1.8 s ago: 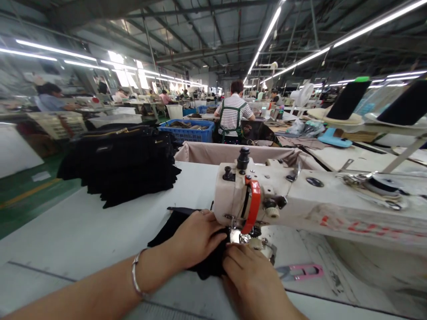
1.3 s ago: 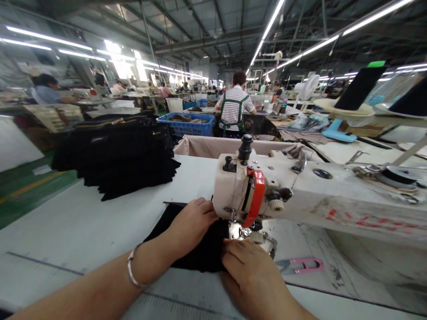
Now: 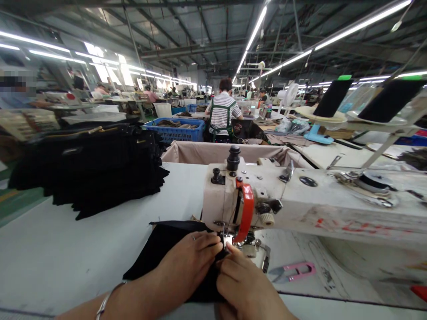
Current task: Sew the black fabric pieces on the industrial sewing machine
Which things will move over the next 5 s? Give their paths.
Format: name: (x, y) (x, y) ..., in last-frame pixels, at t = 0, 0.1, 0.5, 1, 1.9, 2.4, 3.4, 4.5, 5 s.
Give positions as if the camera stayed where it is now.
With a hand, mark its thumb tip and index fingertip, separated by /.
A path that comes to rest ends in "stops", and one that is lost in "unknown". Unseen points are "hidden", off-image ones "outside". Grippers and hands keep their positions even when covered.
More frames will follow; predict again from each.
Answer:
black zippered fabric pouch: (172, 253) (171, 253) (171, 251) (174, 248) (179, 250) (177, 242) (183, 232) (183, 215) (182, 212)
left hand: (214, 259)/(225, 253) (215, 260)/(226, 253) (215, 257)/(225, 254) (217, 256)/(227, 251) (203, 262)/(217, 253) (218, 282)/(226, 271) (218, 267)/(224, 269) (218, 244)/(222, 250) (219, 233)/(220, 241)
right hand: (222, 289)/(219, 296) (225, 297)/(219, 299) (225, 299)/(217, 301) (224, 299)/(216, 303) (227, 310)/(218, 301) (225, 300)/(218, 305) (237, 284)/(224, 288) (237, 271)/(222, 257) (235, 268)/(221, 257)

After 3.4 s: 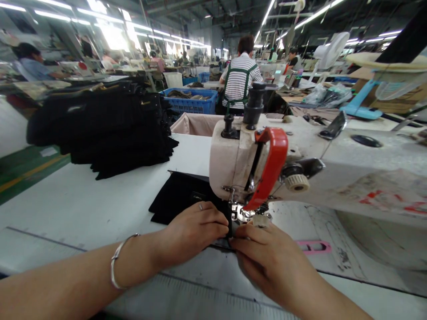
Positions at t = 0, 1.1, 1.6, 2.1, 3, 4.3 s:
black zippered fabric pouch: (190, 198) (190, 183) (189, 180) (193, 197) (201, 233) (195, 249)
left hand: (223, 232)/(230, 235) (225, 213)/(229, 218) (226, 203)/(227, 211) unknown
right hand: (241, 250)/(229, 251) (242, 238)/(228, 225) (240, 236)/(227, 225) (240, 241)/(226, 234) (237, 274)/(224, 264) unknown

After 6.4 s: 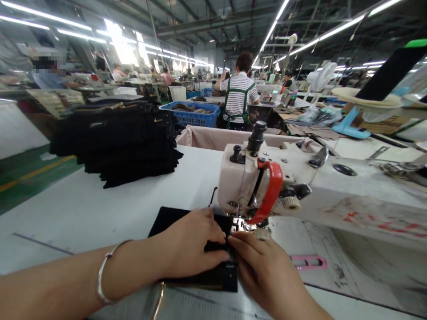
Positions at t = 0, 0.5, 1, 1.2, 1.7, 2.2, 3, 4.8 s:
black zippered fabric pouch: (193, 251) (187, 245) (190, 227) (193, 214) (197, 197) (195, 201) (196, 197) hidden
left hand: (227, 255)/(228, 250) (226, 300)/(233, 274) (225, 274)/(234, 258) (226, 257)/(234, 244) (223, 234)/(229, 226) (227, 238)/(231, 236) (230, 227)/(233, 228) outside
right hand: (242, 253)/(227, 239) (245, 268)/(224, 258) (249, 260)/(227, 246) (247, 257)/(229, 236) (252, 244)/(243, 232) (242, 244)/(233, 236) (243, 233)/(235, 229) unknown

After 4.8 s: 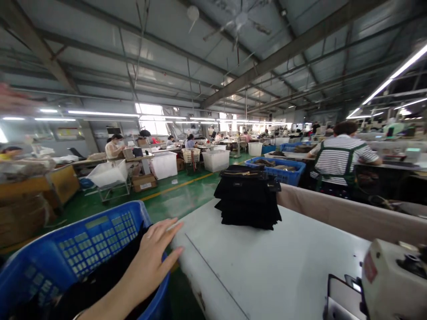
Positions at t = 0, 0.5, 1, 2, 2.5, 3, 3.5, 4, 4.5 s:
black zippered fabric pouch: (244, 182) (245, 182) (273, 306) outside outside outside (307, 309) (310, 314) (311, 308)
left hand: (181, 245)/(186, 223) (235, 193)/(235, 189) outside outside outside outside outside outside outside

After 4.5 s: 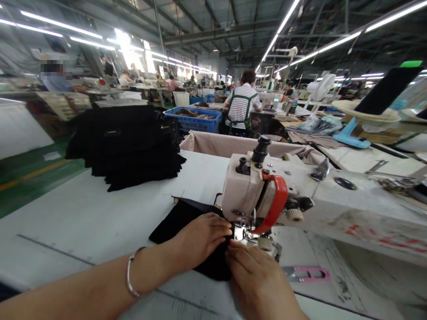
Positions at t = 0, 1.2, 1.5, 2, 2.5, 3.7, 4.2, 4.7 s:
black zippered fabric pouch: (190, 233) (192, 227) (195, 216) (199, 215) (199, 215) (200, 195) (198, 196) (181, 271)
left hand: (227, 241)/(238, 239) (222, 266)/(231, 257) (225, 254)/(237, 246) (224, 256)/(232, 260) (226, 253)/(233, 252) unknown
right hand: (237, 266)/(221, 257) (234, 282)/(225, 282) (235, 274)/(222, 265) (241, 277)/(224, 268) (245, 278)/(227, 266) (243, 265)/(231, 247) (242, 264)/(229, 248) (243, 268)/(226, 252)

